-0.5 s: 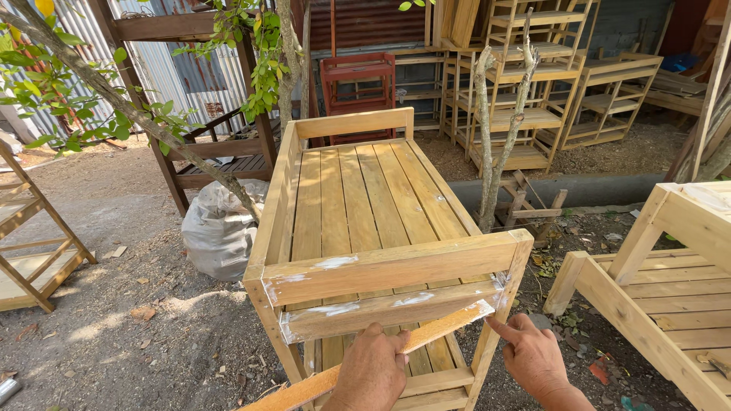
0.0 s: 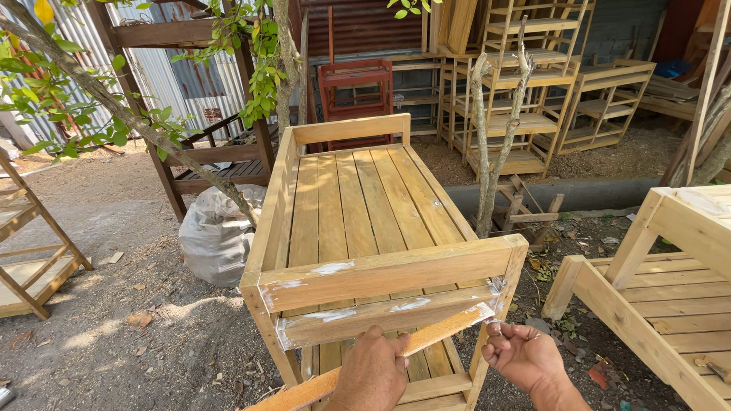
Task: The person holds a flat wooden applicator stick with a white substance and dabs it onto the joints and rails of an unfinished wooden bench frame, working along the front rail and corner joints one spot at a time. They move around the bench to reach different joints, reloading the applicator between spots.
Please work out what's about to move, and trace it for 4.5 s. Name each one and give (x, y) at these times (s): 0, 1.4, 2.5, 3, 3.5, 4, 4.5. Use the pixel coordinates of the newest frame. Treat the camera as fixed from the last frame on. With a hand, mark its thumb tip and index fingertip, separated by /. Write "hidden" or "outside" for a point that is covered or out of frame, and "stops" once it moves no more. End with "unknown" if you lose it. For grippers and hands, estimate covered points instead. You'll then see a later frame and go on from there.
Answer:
flat wooden applicator stick: (426, 336) (422, 336) (427, 334) (430, 340) (439, 332) stops
left hand: (404, 363)/(406, 344) (399, 364)/(401, 345) (403, 362)/(406, 341) (411, 367)/(413, 344) (415, 355)/(417, 352) (420, 356)/(423, 373) (417, 354)/(417, 363)
right hand: (514, 331)/(500, 326) (521, 320)/(505, 317) (515, 333)/(508, 306) (511, 342)/(483, 310) (513, 339)/(505, 316) (502, 345)/(495, 300) (504, 343)/(480, 297)

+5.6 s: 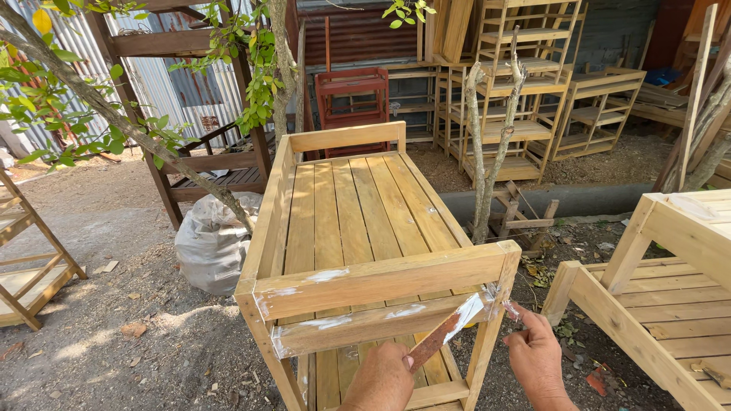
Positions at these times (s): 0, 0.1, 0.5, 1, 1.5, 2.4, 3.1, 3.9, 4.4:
left hand: (409, 357)/(408, 370) (409, 358)/(409, 372) (408, 358)/(409, 371) (407, 358)/(406, 371) (410, 357)/(409, 373) (414, 358)/(414, 373) (421, 357)/(424, 373) (414, 353)/(417, 366) (403, 352)/(404, 374)
right hand: (513, 339)/(508, 310) (513, 337)/(510, 306) (502, 353)/(504, 307) (501, 347)/(504, 304) (503, 338)/(513, 291) (491, 341)/(487, 313) (488, 348)/(474, 331) (494, 344)/(482, 312) (520, 335)/(514, 297)

